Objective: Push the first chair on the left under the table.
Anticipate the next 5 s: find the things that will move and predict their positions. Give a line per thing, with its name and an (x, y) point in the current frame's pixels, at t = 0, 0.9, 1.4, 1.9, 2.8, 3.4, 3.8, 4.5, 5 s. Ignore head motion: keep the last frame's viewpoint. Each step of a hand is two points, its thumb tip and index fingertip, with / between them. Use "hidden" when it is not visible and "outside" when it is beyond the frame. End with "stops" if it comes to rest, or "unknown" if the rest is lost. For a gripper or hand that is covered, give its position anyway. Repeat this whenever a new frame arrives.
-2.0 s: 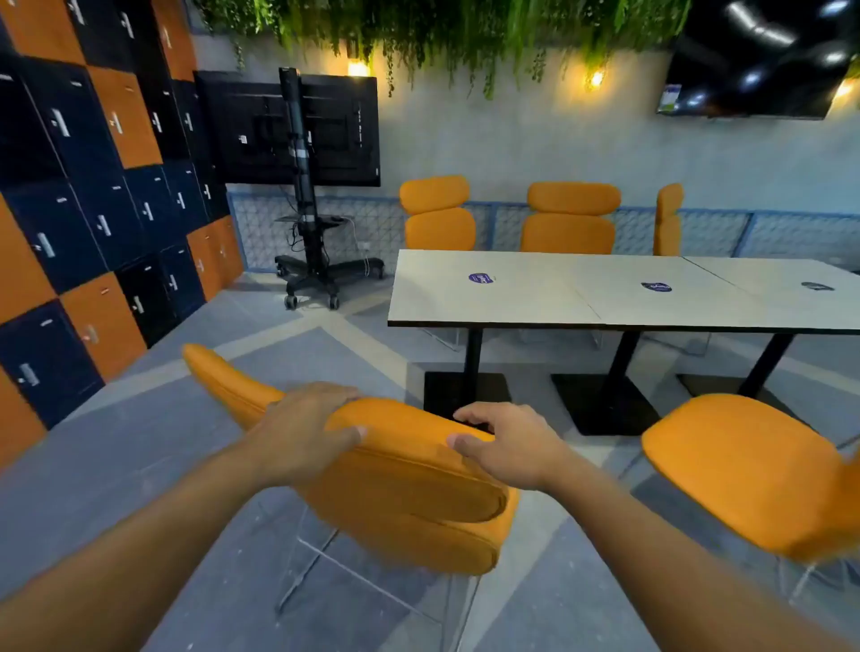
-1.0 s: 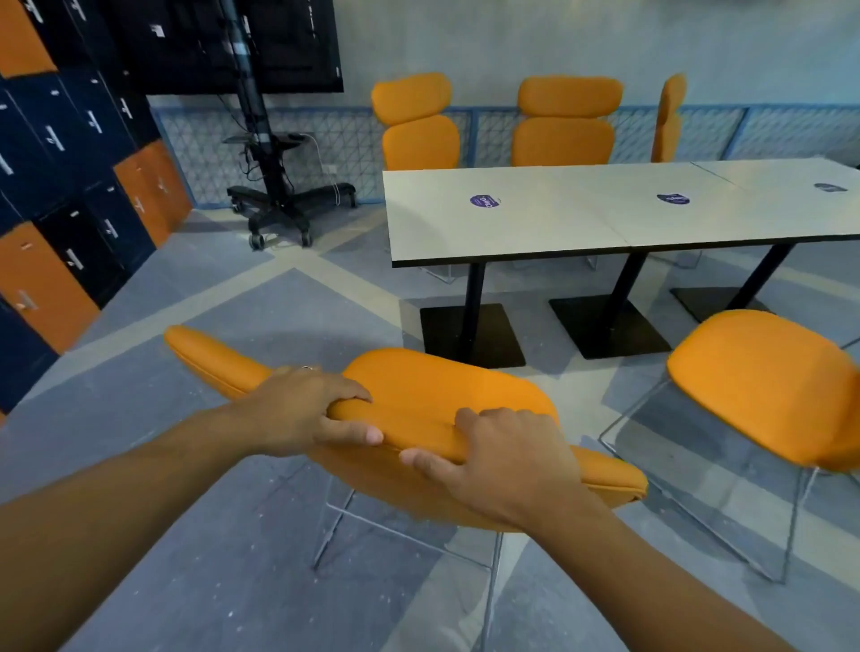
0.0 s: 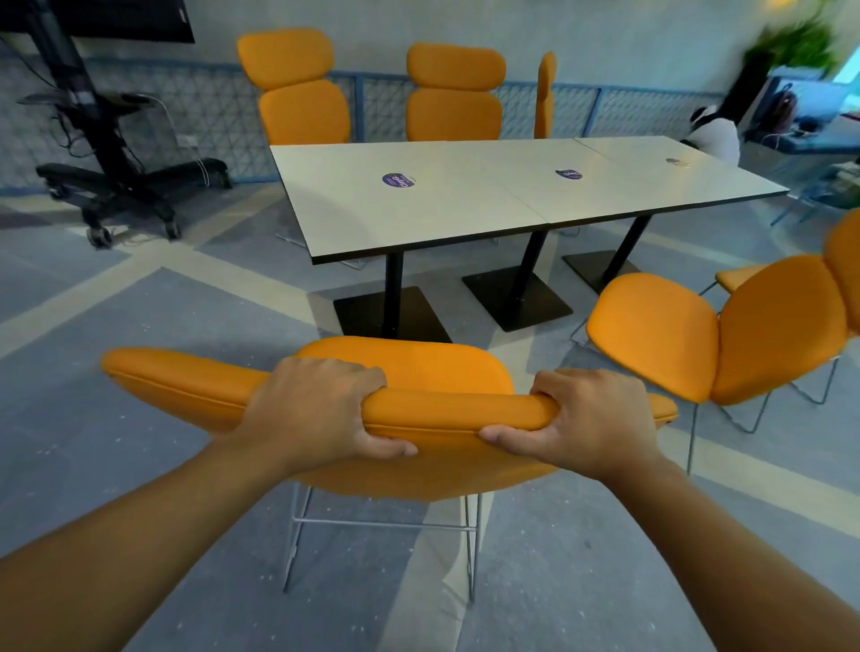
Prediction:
orange high-back chair: (403, 446) (415, 378) (396, 361) (405, 344) (412, 334) (412, 320) (414, 311) (417, 308) (405, 319)
left hand: (419, 445)/(375, 404) (477, 294)/(436, 281) (429, 261)/(397, 250) (444, 238)/(407, 227) (471, 225)/(431, 217) (464, 203)/(424, 200) (468, 200)/(428, 196) (434, 183)/(423, 176) (295, 179)/(290, 180)
right hand: (490, 429)/(546, 415) (523, 270)/(544, 281) (456, 221)/(488, 262) (467, 200)/(493, 232) (494, 189)/(512, 218) (487, 176)/(502, 200) (491, 171)/(503, 195) (474, 174)/(475, 190) (342, 147)/(338, 153)

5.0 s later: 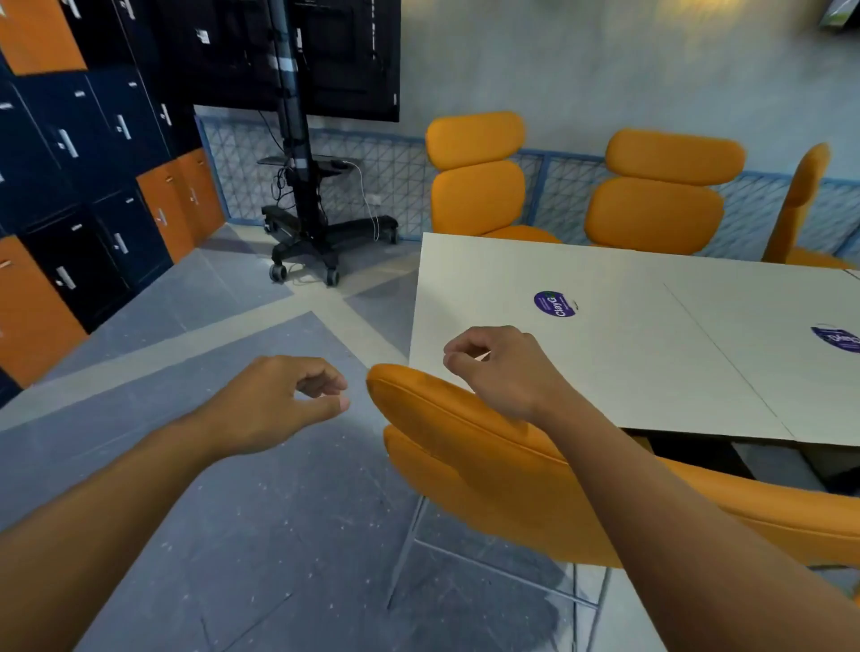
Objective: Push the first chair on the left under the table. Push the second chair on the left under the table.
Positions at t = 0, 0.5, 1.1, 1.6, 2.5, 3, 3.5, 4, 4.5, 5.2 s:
left hand: (349, 401)/(349, 390) (233, 306)/(239, 303) (302, 231)/(305, 230) (329, 208)/(333, 206) (371, 166)/(375, 167) (405, 148)/(408, 148) (428, 140)/(431, 141) (451, 108)/(455, 117) (461, 112)/(466, 124) (464, 111)/(464, 125)
right hand: (448, 348)/(441, 351) (341, 307)/(353, 305) (352, 243)/(359, 245) (364, 216)/(371, 214) (395, 182)/(406, 183) (434, 156)/(446, 164) (446, 118)/(456, 127) (432, 116)/(453, 123) (432, 123)/(454, 127) (436, 124)/(453, 124)

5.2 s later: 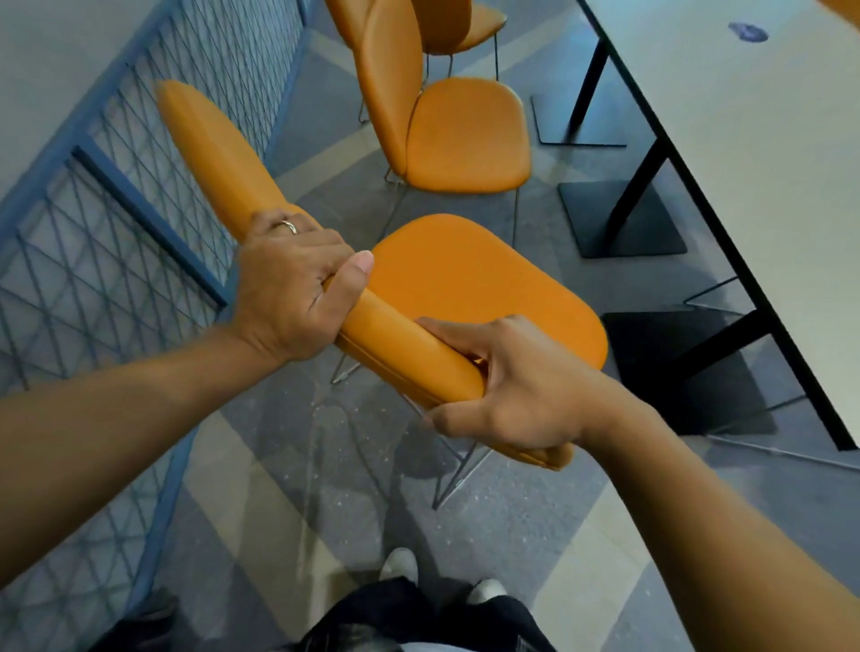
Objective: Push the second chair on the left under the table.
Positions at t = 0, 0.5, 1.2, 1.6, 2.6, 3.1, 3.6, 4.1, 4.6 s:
orange high-back chair: (410, 316) (477, 310) (510, 309) (493, 312) (473, 312) (476, 310) (465, 298) (444, 311) (451, 314)
left hand: (359, 239)/(353, 276) (544, 244)/(500, 275) (599, 240)/(547, 273) (548, 255)/(517, 233) (404, 257)/(391, 210) (401, 255)/(375, 205) (357, 205)/(344, 161) (289, 195)/(309, 152) (299, 174)/(334, 137)
right hand: (421, 412)/(405, 317) (643, 388)/(613, 314) (675, 360)/(663, 304) (593, 310)/(607, 272) (490, 213)/(545, 287) (566, 224)/(585, 306) (507, 202)/(517, 285) (417, 223)/(424, 307) (407, 211)/(399, 295)

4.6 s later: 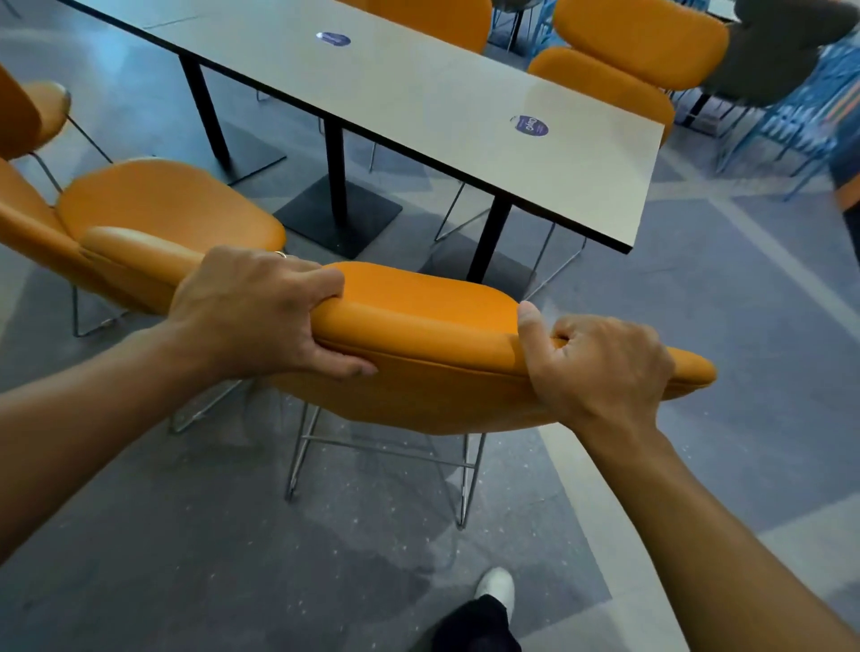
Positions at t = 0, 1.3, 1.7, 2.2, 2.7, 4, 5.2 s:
orange high-back chair: (410, 374) (405, 306) (409, 305) (402, 301) (406, 285) (454, 251) (465, 247)
left hand: (377, 365)/(321, 305) (351, 189)/(333, 166) (335, 205)/(336, 169) (293, 182)/(315, 152) (313, 134)/(326, 116) (432, 124)/(419, 103) (421, 130)/(430, 81)
right hand: (535, 303)/(560, 370) (469, 180)/(485, 228) (418, 208)/(472, 224) (368, 208)/(436, 231) (372, 155)/(435, 183) (488, 123)/(532, 154) (493, 127)/(517, 124)

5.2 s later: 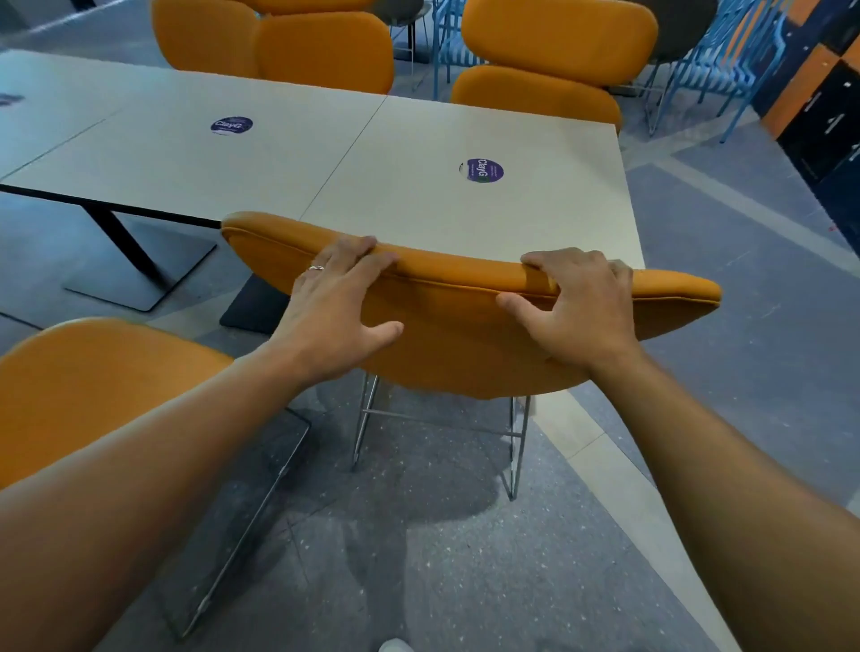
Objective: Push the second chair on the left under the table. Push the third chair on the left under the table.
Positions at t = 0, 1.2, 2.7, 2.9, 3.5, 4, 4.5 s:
orange high-back chair: (87, 403) (87, 403) outside outside outside outside outside
left hand: (406, 320)/(397, 247) outside outside outside outside outside outside
right hand: (503, 290)/(523, 259) outside outside outside outside outside outside

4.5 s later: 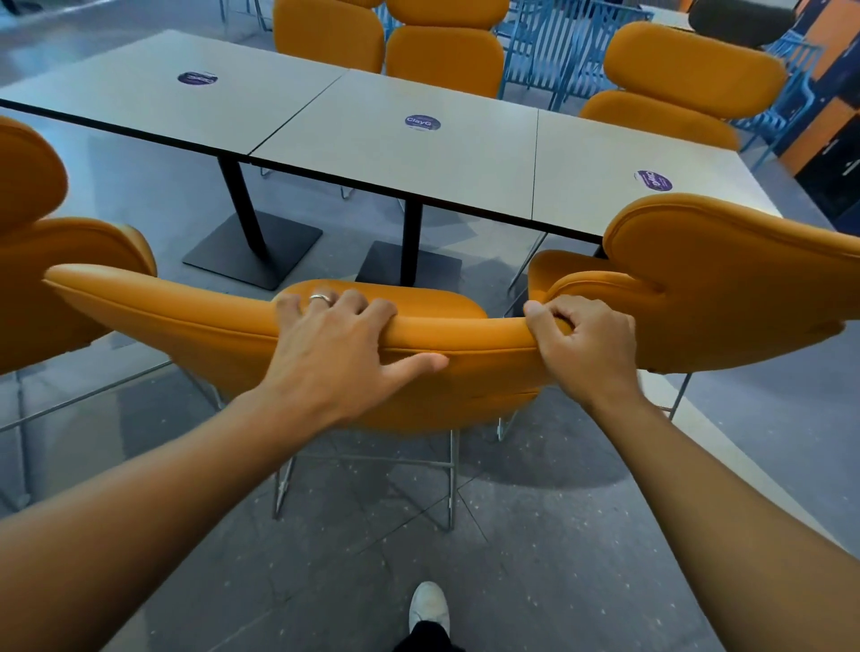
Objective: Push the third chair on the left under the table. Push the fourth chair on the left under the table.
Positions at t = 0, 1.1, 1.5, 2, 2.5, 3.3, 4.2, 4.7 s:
orange high-back chair: (370, 370) (375, 335) (380, 301) (389, 275) (413, 257) (417, 243) stops
left hand: (444, 355)/(393, 309) (319, 319)/(313, 257) (321, 262)/(319, 206) (341, 223)/(340, 173) (393, 200)/(392, 159) (398, 182)/(392, 137) (335, 165)/(326, 141) (137, 223)/(138, 205)
right hand: (535, 298)/(531, 325) (434, 304)/(478, 265) (421, 255)/(466, 228) (432, 214)/(472, 192) (480, 187)/(508, 169) (474, 164)/(501, 149) (414, 161)/(416, 161) (273, 248)/(272, 250)

